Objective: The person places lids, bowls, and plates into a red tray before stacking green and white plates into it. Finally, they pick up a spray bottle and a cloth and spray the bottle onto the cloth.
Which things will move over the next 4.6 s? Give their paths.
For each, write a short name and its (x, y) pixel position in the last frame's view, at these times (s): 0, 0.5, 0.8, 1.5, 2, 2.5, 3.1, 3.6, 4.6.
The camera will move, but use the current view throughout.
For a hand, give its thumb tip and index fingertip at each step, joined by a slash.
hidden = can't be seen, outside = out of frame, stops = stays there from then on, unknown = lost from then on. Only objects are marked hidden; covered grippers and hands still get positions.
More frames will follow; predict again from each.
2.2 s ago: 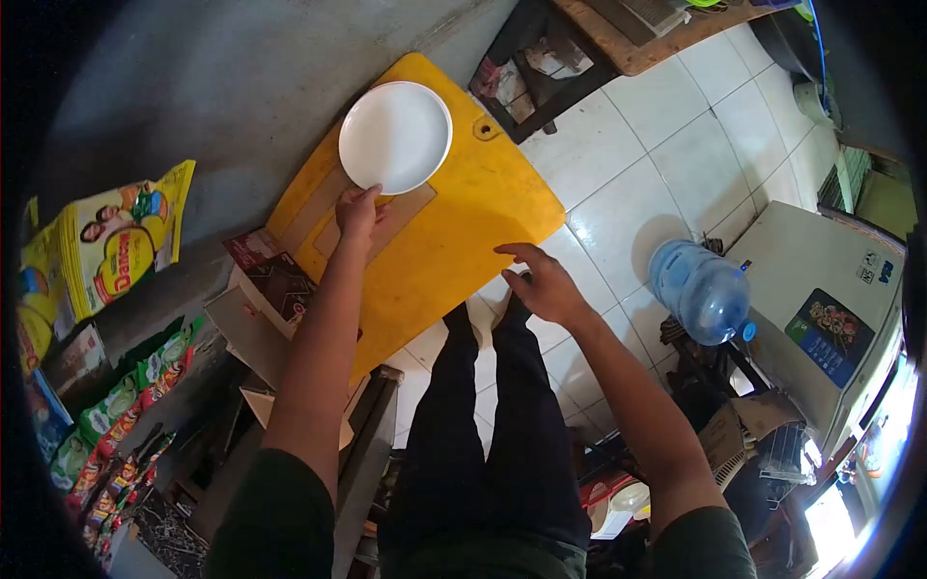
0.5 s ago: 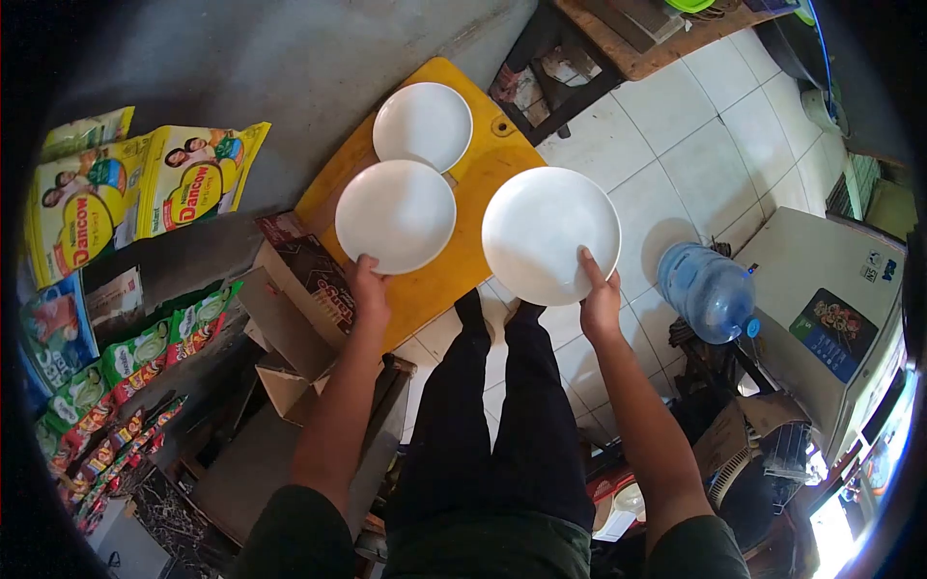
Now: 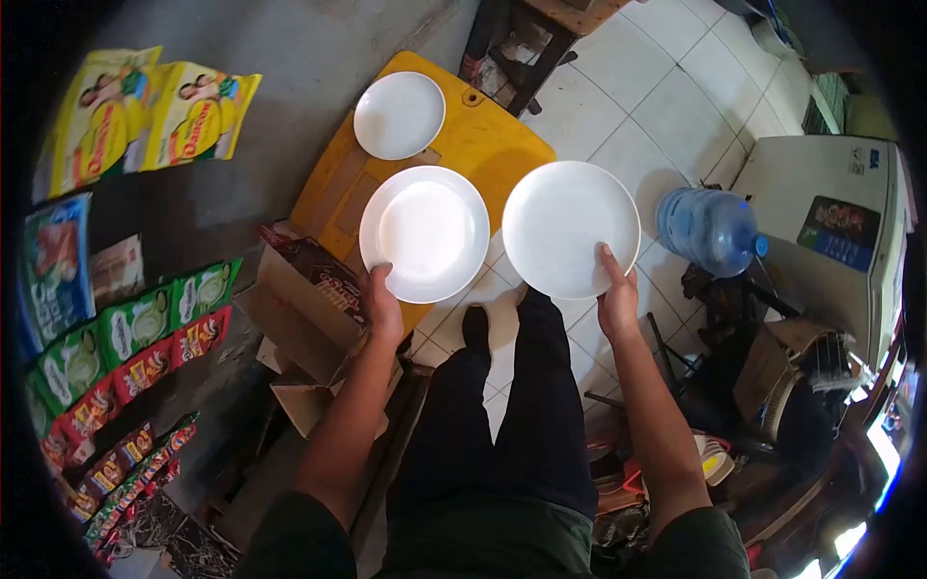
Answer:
white plate: (571, 229) (615, 390) (655, 470) (644, 545) (633, 547) (637, 525) (646, 494) stops
white plate: (424, 234) (502, 334) (633, 420) (655, 524) (660, 508) (658, 496) stops
left hand: (385, 265)/(384, 254) (433, 345)/(427, 313) (595, 423)/(595, 395) (645, 505)/(653, 514) (659, 488)/(666, 494) (658, 476)/(663, 479) (657, 486)/(665, 485) (657, 482)/(664, 489) (653, 480)/(663, 480)
right hand: (607, 247)/(603, 241) (635, 418)/(633, 401) (655, 494)/(655, 481) (634, 561)/(633, 554) (619, 559)/(634, 557) (624, 536)/(641, 530) (637, 501)/(652, 496) (644, 504)/(655, 503) (641, 499)/(657, 496)

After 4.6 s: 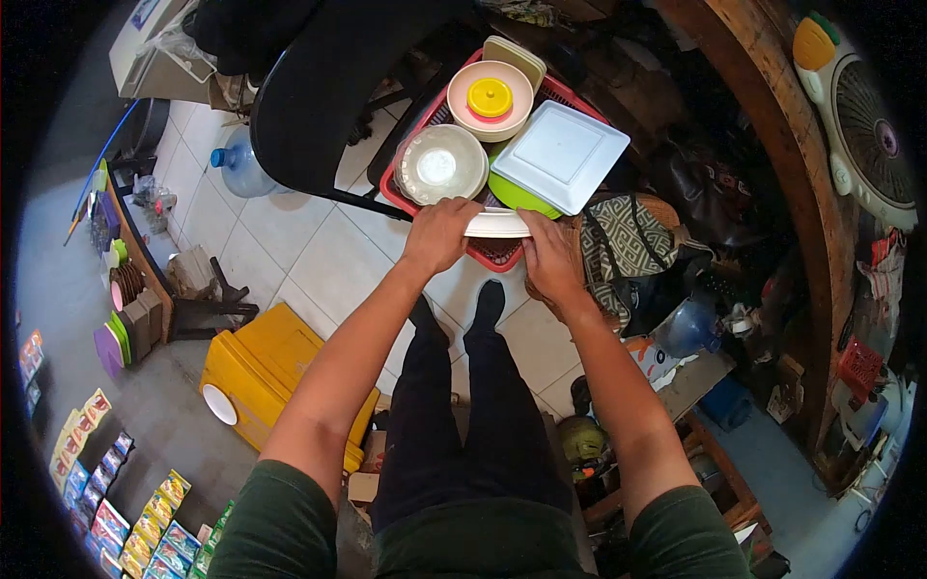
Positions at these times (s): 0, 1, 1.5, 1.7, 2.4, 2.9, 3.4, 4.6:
white plate: (219, 404) (219, 404) (219, 404) (219, 404) (219, 404) (220, 405) (246, 408) (209, 357)
white plate: hidden hidden hidden hidden hidden hidden (234, 406) (225, 434)
left hand: (464, 234)/(478, 206) (328, 360)/(322, 342) (238, 411)/(239, 403) (235, 435)/(238, 428) (238, 422)/(251, 417) (234, 404)/(244, 405) (268, 417)/(269, 417) (241, 451)/(242, 444)
right hand: (527, 243)/(523, 210) (359, 329)/(342, 327) (256, 428)/(250, 431) (247, 447)/(245, 450) (203, 368)/(204, 367) (210, 379)/(214, 375) (222, 386)/(230, 374) (213, 346)/(217, 337)

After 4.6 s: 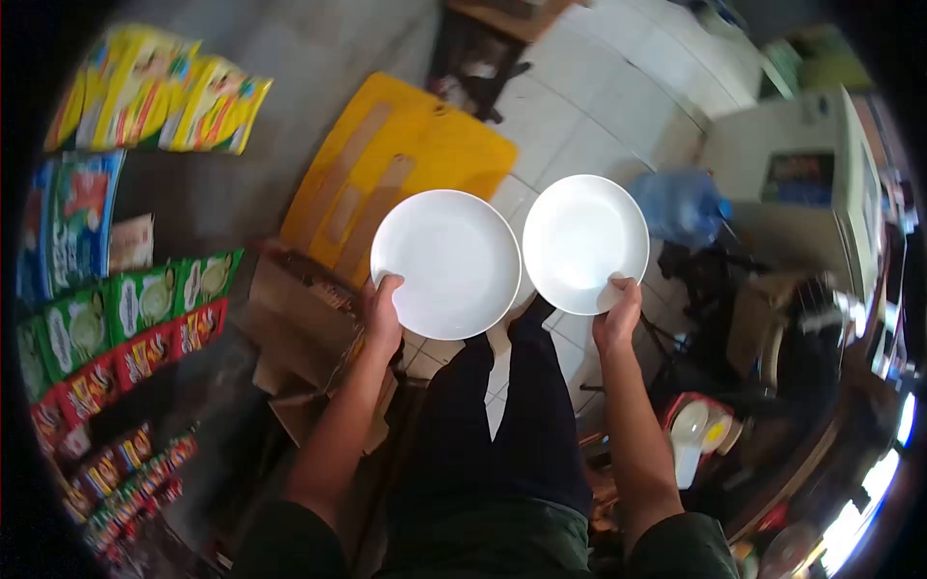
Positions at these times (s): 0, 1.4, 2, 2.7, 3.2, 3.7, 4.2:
white plate: (585, 245) (663, 528) (668, 487) (676, 475) (667, 467) (674, 499) hidden
white plate: (445, 265) (674, 484) (672, 476) (681, 476) (672, 468) (677, 497) hidden
left hand: (394, 278)/(399, 266) (672, 467)/(682, 476) (669, 463)/(680, 459) (668, 478)/(682, 469) (664, 451)/(676, 453) (665, 497)/(685, 492) (650, 565)/(660, 564)
right hand: (617, 279)/(614, 268) (641, 532)/(656, 531) (654, 488)/(664, 483) (664, 475)/(679, 474) (657, 476)/(674, 471) (631, 539)/(643, 537) outside

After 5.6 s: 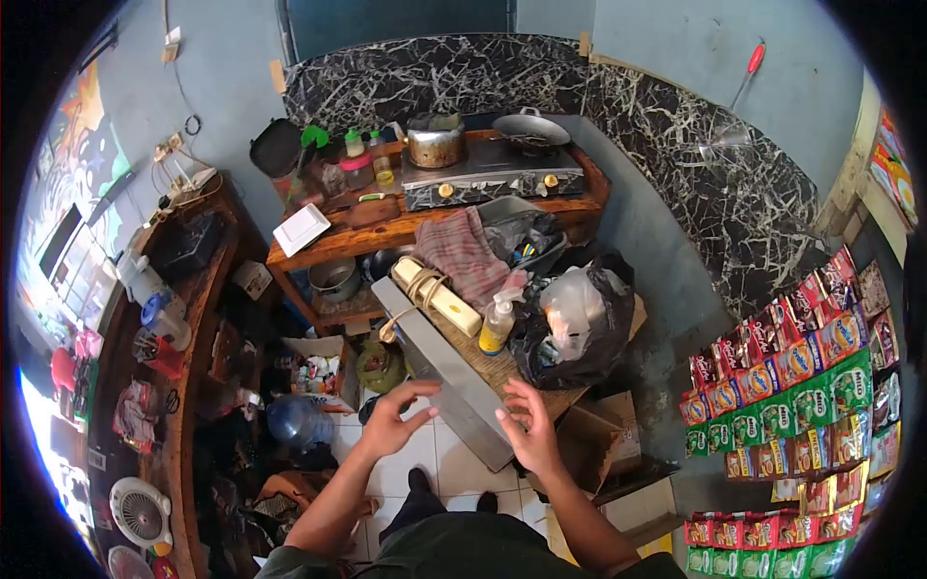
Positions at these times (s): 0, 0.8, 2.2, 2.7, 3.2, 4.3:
red checkered cloth: (461, 253) (452, 242) (328, 188) (251, 465) outside hidden
spray bottle with yellow label: (497, 324) (498, 319) (471, 295) (330, 401) (272, 564) outside
left hand: (435, 411)/(436, 391) (469, 286)/(468, 274) (282, 174)/(283, 170) (239, 449)/(237, 445) outside unknown
right hand: (498, 413)/(511, 383) (464, 347)/(485, 319) (451, 335)/(461, 302) (342, 448)/(347, 372) (272, 565)/(268, 562) outside

